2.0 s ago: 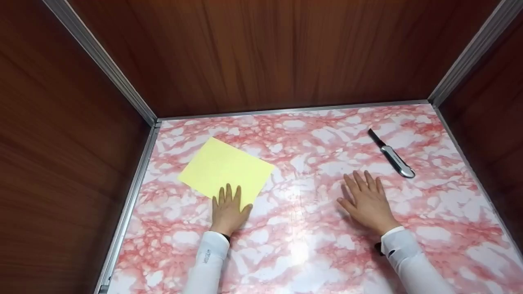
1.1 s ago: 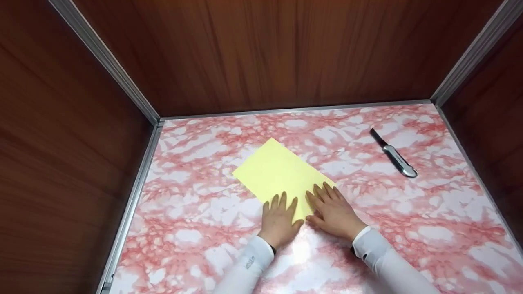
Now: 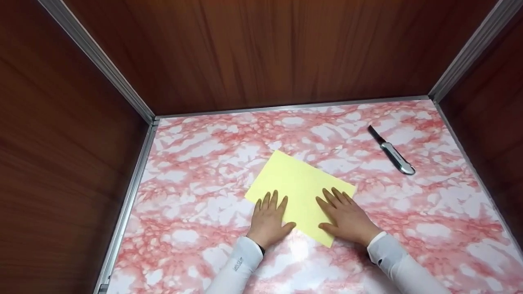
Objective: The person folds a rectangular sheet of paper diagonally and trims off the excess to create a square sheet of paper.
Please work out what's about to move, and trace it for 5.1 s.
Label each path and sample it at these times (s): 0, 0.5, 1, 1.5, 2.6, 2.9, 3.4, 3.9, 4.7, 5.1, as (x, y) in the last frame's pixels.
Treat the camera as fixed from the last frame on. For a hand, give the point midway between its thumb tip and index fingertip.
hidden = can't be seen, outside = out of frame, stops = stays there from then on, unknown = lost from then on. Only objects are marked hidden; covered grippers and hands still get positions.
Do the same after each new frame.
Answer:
yellow paper sheet: (301, 194) (300, 195) (297, 193) (297, 193) (297, 192) (296, 191) (295, 189) (293, 185) (292, 182) (290, 181)
right hand: (322, 209) (329, 222) (329, 219) (329, 218) (329, 213) (328, 208) (335, 196) (348, 186) stops

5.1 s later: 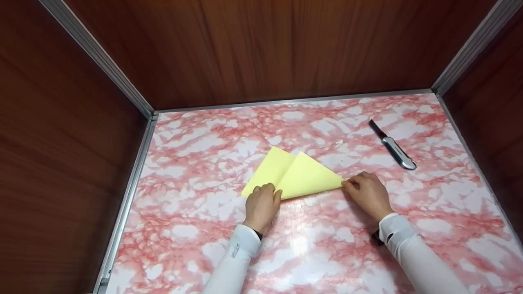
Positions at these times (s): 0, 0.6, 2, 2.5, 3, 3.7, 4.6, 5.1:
left hand: (282, 191) (280, 187) (301, 189) (306, 189) stops

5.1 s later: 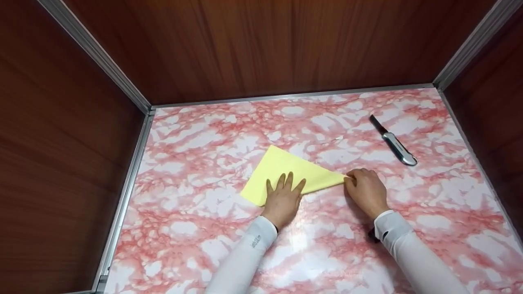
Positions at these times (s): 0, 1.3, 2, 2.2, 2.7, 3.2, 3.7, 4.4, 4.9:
right hand: (350, 174) (351, 177) (351, 177) (351, 177) (353, 176) (356, 177) (354, 176) (338, 177) (309, 198)

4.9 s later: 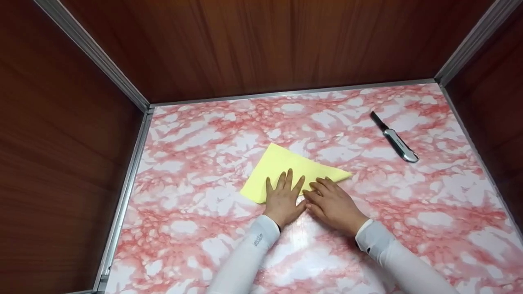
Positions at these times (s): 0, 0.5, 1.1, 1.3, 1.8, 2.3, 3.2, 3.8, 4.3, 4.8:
right hand: (309, 196) (306, 199) (307, 199) (306, 199) (306, 200) (307, 200) (306, 200) (309, 199) (313, 197) (337, 194)

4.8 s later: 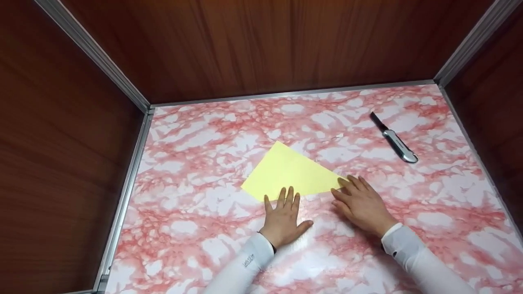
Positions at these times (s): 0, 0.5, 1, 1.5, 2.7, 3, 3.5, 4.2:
yellow paper sheet: (290, 173) (290, 174) (291, 174) (291, 174) (292, 169) (294, 167) (307, 179) (307, 178)
right hand: (337, 194) (358, 190) (364, 185) (342, 193) (339, 197) (337, 193) (339, 163) (335, 160)

